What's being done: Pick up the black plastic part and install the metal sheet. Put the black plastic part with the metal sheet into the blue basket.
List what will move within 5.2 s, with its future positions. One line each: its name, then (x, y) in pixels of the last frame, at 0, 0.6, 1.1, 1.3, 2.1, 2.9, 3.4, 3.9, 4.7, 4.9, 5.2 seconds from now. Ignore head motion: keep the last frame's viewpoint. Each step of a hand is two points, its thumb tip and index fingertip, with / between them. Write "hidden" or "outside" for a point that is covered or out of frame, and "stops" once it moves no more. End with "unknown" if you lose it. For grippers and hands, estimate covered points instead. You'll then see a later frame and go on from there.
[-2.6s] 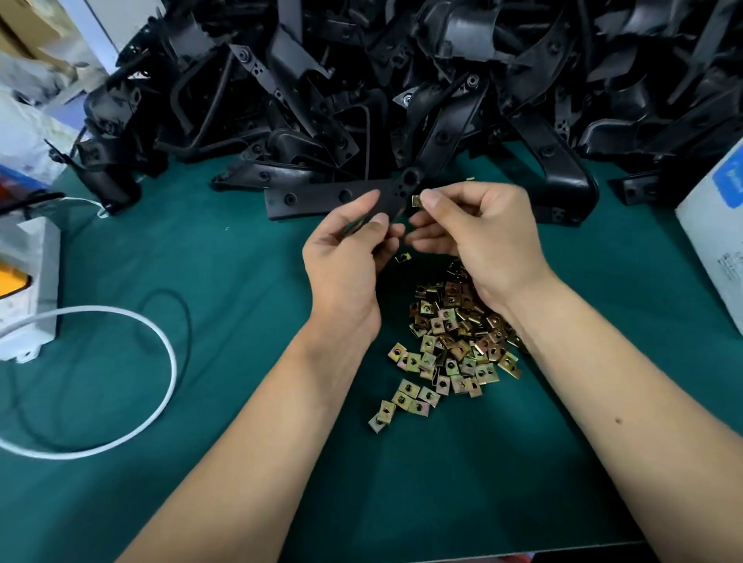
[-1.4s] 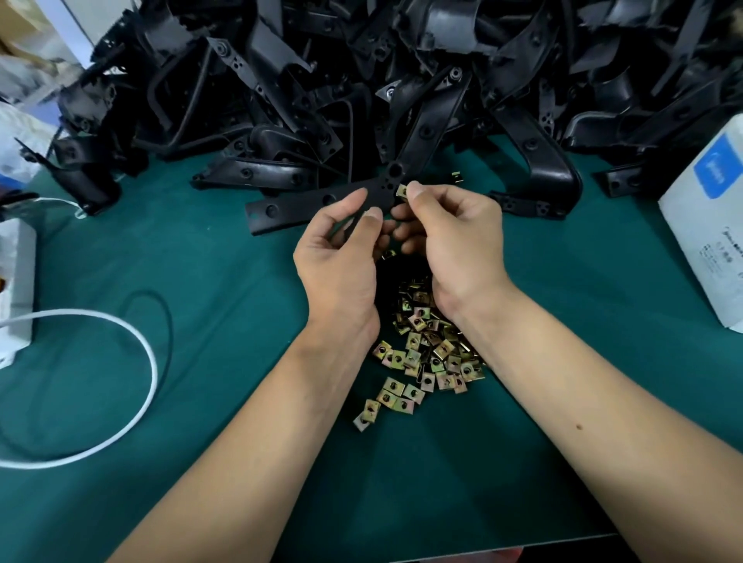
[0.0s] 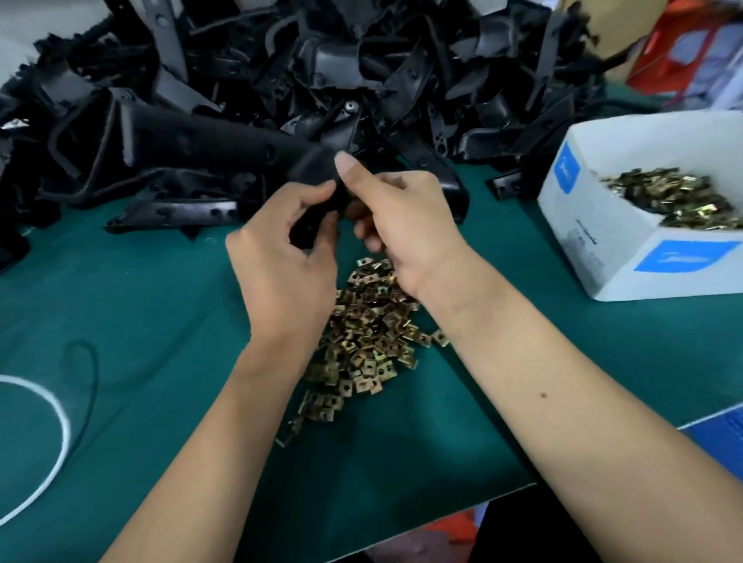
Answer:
black plastic bracket: (238, 151) outside outside outside hidden hidden hidden hidden hidden hidden hidden
black plastic bracket: (180, 212) (180, 212) (180, 212) (180, 212) (180, 212) (183, 197) (183, 215) (211, 212) (240, 219) stops
brass metal clip: hidden hidden hidden hidden hidden (291, 285) (296, 280) (298, 241) (297, 233) (298, 233) (298, 241)
left hand: (329, 212)/(330, 187) outside outside outside (335, 208)/(340, 207) (131, 239)/(125, 226) (204, 214)/(225, 201) (279, 242)/(257, 213) (292, 241)/(257, 219) (295, 242)/(259, 220) (294, 247)/(266, 219)
right hand: (340, 166)/(349, 204) outside outside outside (355, 243)/(362, 232) (290, 278)/(279, 286) (297, 273)/(298, 272) (303, 243)/(296, 235) (306, 228)/(299, 226) (304, 228)/(299, 229) (303, 236)/(297, 234)

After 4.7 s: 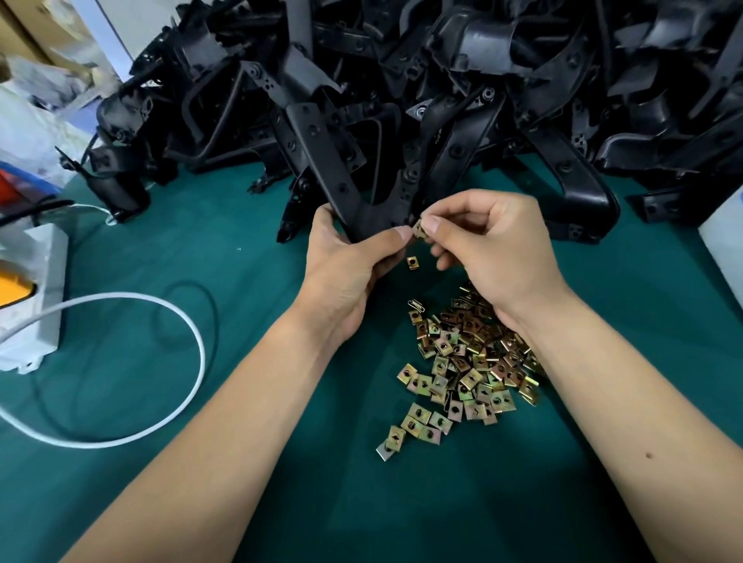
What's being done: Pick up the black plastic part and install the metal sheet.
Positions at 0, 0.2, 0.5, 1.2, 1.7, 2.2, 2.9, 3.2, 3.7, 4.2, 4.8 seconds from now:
black plastic bracket: (354, 203) (357, 206) (352, 207) (348, 207) (350, 202) (350, 195) (347, 201) (354, 204) (360, 191) (346, 210) (332, 198)
brass metal clip: (420, 229) (420, 229) (419, 238) (413, 231) (413, 237) (411, 240) (426, 219) (433, 217) (418, 228) (477, 204) (401, 226)
left hand: (411, 236)/(374, 206) (414, 237)/(376, 207) (411, 242)/(384, 208) (406, 241)/(388, 212) (402, 235)/(385, 214) (409, 241)/(384, 211) (421, 239)/(414, 214) (431, 241)/(414, 214) (424, 240)/(395, 202) (392, 273)/(383, 240) (356, 188)/(384, 208)
right hand: (428, 224)/(422, 221) (426, 224)/(421, 224) (422, 232)/(418, 229) (415, 244)/(419, 228) (410, 252)/(417, 235) (417, 234)/(427, 267) (439, 198)/(444, 240) (445, 200)/(444, 230) (426, 213)/(426, 250) (475, 198)/(479, 216) (413, 229)/(405, 231)

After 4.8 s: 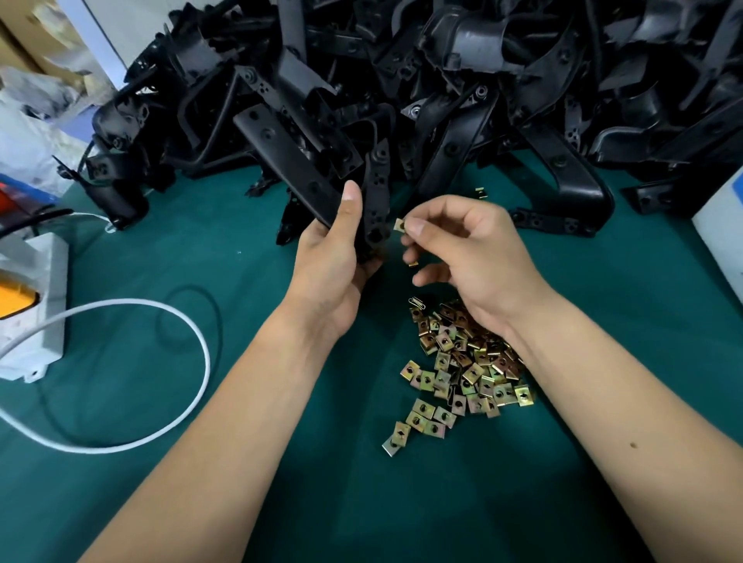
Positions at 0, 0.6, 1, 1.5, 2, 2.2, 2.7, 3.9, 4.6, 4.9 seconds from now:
black plastic bracket: (331, 200) (330, 198) (331, 198) (348, 196) (321, 193) (323, 197) (348, 215) (352, 218) (353, 212) (414, 145)
brass metal clip: (399, 225) (392, 227) (391, 230) (393, 232) (379, 215) (385, 212) (400, 250) (409, 247) (412, 249) hidden
brass metal clip: (413, 262) (413, 262) (413, 262) (413, 262) (413, 262) (418, 248) (433, 207) (419, 204) (417, 207) hidden
left hand: (354, 188)/(382, 208) (357, 190)/(388, 221) (358, 188)/(387, 217) (374, 197)/(398, 211) (352, 186)/(372, 190) (353, 190)/(379, 190) (396, 216)/(382, 206) (396, 213)/(396, 208) (405, 224)/(382, 210) (474, 210)/(454, 152)
right hand: (411, 227)/(404, 229) (400, 230)/(394, 231) (400, 232)/(394, 232) (399, 234)/(420, 212) (442, 217)/(430, 219) (405, 267)/(404, 252) (432, 212)/(433, 205) (426, 210)/(434, 198) (423, 208)/(417, 212) (491, 144)/(494, 166)

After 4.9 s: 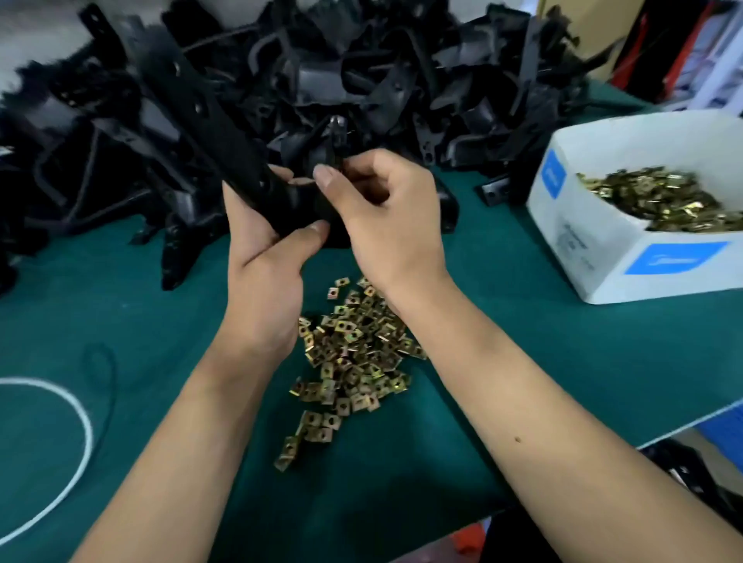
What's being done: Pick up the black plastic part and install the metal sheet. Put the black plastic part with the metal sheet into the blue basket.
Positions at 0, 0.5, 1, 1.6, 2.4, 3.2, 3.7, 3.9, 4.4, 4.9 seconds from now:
black plastic bracket: (261, 180) outside outside outside hidden hidden hidden hidden hidden hidden
black plastic bracket: hidden hidden hidden hidden (178, 219) (206, 245) (253, 311) (254, 307) (241, 308) (179, 223)
left hand: (323, 230)/(297, 182) outside outside/(739, 504) outside (196, 254)/(157, 220) (207, 274)/(209, 249) (197, 232)/(210, 236) (192, 259)/(214, 236) (215, 331)/(259, 276) (187, 234)/(199, 220)
right hand: (324, 172)/(335, 189) outside outside outside (258, 351)/(259, 325) (292, 285)/(289, 283) (299, 265)/(313, 264) (298, 241)/(302, 258) (298, 248)/(292, 239) (292, 245)/(284, 239)

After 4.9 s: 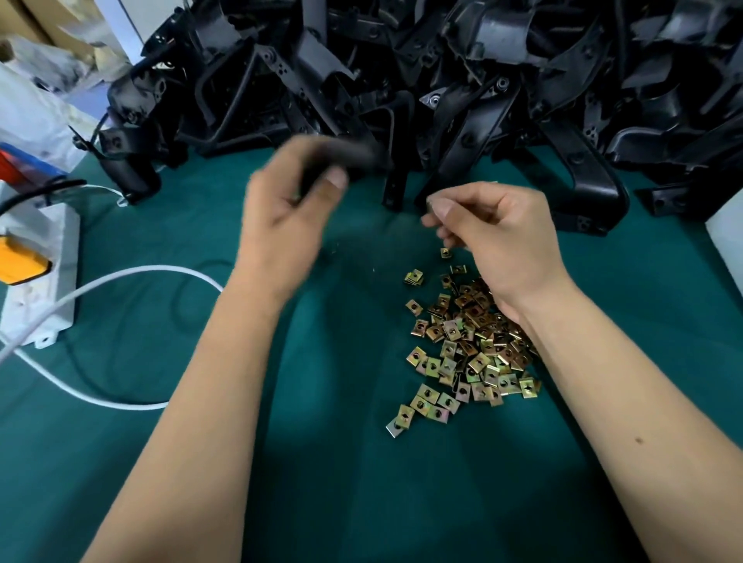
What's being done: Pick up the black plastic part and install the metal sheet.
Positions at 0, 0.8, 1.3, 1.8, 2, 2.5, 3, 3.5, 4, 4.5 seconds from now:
black plastic bracket: (342, 160) (358, 274) (365, 280) (372, 282) (365, 268) (361, 258) (353, 267) (348, 270) stops
brass metal clip: (430, 205) (426, 209) (426, 220) (420, 227) (412, 205) (383, 185) (384, 193) stops
brass metal clip: (494, 185) (494, 185) (494, 185) hidden hidden hidden (442, 213) (418, 210) (420, 222) (420, 222)
left hand: (344, 173)/(360, 162) (395, 221)/(403, 232) (406, 231)/(408, 237) (413, 233)/(413, 237) (411, 214)/(404, 223) (411, 223)/(393, 218) (402, 235)/(390, 224) (401, 241)/(391, 225) stops
right hand: (434, 210)/(430, 201) (432, 210)/(429, 209) (430, 220)/(442, 212) (425, 219)/(435, 209) (469, 202)/(479, 202) (505, 213)/(482, 190) (451, 214)/(447, 214) (427, 213)/(422, 214) (428, 219)/(419, 224) (426, 232)/(420, 217)

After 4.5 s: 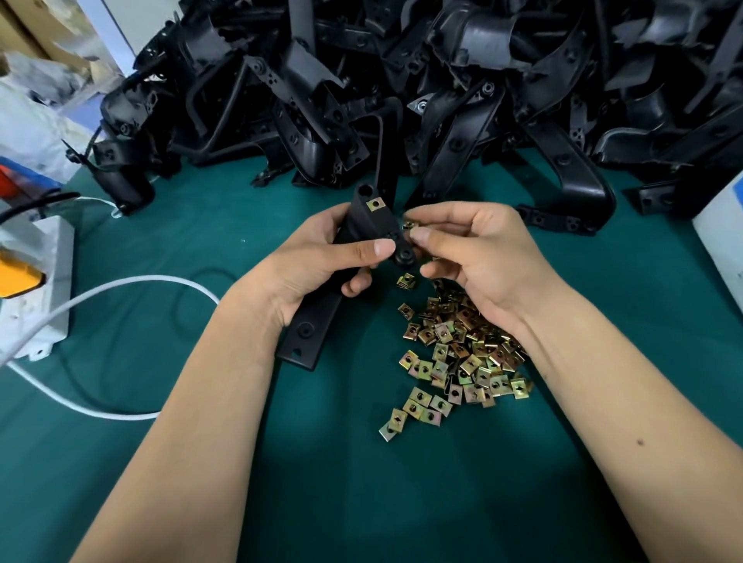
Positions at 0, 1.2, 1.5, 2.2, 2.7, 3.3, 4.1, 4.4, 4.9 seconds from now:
black plastic bracket: (337, 279) (339, 280) (339, 281) (345, 285) (350, 283) (337, 274) (307, 249) (298, 243) (331, 249)
brass metal clip: (375, 203) (377, 205) (378, 207) (383, 209) (388, 209) (368, 199) (310, 162) (289, 146) (330, 177)
brass metal clip: (410, 226) (407, 235) (407, 236) (409, 239) (420, 238) hidden hidden hidden hidden
left hand: (391, 248)/(386, 231) (393, 251)/(385, 231) (394, 250)/(387, 231) (404, 252)/(391, 231) (410, 255)/(393, 233) (389, 241)/(376, 233) (347, 195)/(327, 200) (320, 186)/(330, 182) (362, 200)/(350, 203)
right hand: (415, 236)/(408, 221) (412, 238)/(408, 229) (412, 242)/(407, 232) (410, 235)/(420, 221) (425, 231)/(437, 219) (418, 263)/(430, 249) (429, 222)/(431, 212) (425, 236)/(419, 234) (425, 288)/(439, 282)

